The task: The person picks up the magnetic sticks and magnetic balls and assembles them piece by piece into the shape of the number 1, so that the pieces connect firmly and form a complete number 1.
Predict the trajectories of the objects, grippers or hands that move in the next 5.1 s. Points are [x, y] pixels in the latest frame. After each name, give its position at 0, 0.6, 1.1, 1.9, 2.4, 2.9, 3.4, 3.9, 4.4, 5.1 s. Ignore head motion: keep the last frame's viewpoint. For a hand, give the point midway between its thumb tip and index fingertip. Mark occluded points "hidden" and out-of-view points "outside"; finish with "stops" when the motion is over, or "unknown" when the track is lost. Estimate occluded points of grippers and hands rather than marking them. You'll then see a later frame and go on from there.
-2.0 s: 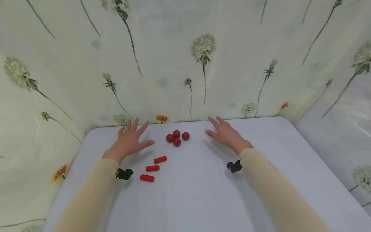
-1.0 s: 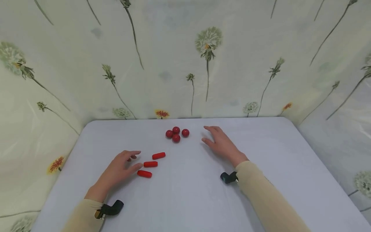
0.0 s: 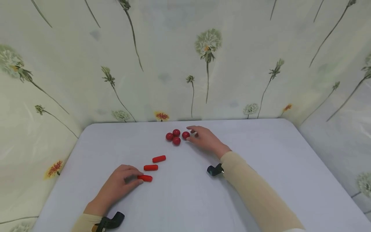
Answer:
red magnetic ball: [185, 135] [187, 137] [193, 146] stops
red magnetic stick: [146, 178] [145, 178] [146, 178] [145, 177] [145, 178] [144, 179] [146, 178] [162, 176] [176, 171] [190, 162]
left hand: [151, 177] [152, 177] [152, 176] [151, 177] [151, 177] [151, 178] [154, 178] [170, 176] [183, 170] [197, 163]
right hand: [194, 134] [193, 137] [199, 145] [201, 148] stops

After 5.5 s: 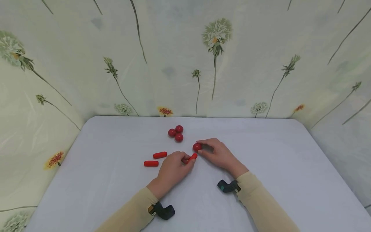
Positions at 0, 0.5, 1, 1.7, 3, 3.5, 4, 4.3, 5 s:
left hand: [199, 159] [199, 157] [199, 156] [200, 156] [200, 158] [182, 148] [171, 143] [172, 136] [179, 133]

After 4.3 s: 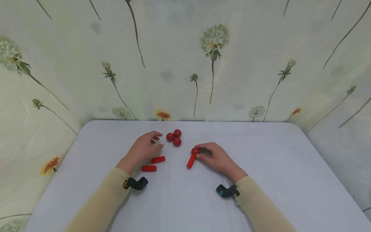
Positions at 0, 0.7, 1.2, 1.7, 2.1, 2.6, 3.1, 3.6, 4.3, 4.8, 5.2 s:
red magnetic ball: [170, 137] [170, 137] [170, 137] [170, 137] [170, 137] [165, 139] [165, 146] [171, 160] [182, 175] stops
left hand: [170, 140] [177, 136] [178, 137] [178, 137] [178, 138] [174, 140] [175, 146] [181, 161] [191, 174] stops

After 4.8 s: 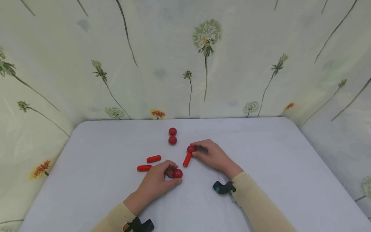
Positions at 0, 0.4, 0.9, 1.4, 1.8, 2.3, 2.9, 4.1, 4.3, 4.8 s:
red magnetic ball: [177, 173] [178, 174] [179, 173] [182, 170] [183, 169] [184, 169] [183, 169] [183, 166] stops
left hand: [187, 172] [187, 173] [189, 172] [192, 169] [192, 168] [192, 168] [191, 167] [154, 164] stops

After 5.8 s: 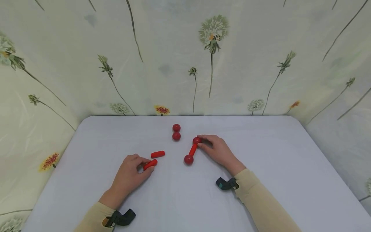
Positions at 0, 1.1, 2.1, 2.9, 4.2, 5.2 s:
red magnetic stick: [150, 165] [166, 170] [179, 172] [183, 169] [182, 166] [181, 166]
left hand: [161, 164] [176, 169] [188, 170] [191, 167] [190, 165] [190, 164]

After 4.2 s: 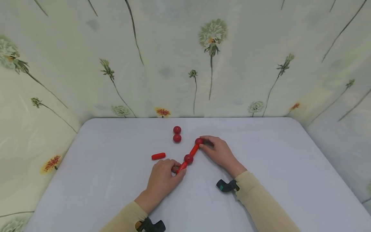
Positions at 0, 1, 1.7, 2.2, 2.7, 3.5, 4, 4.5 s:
left hand: [190, 167] [190, 166] [191, 165] [191, 165] [191, 165] [180, 142] [185, 137] [185, 139]
right hand: [206, 141] [207, 146] [197, 158] stops

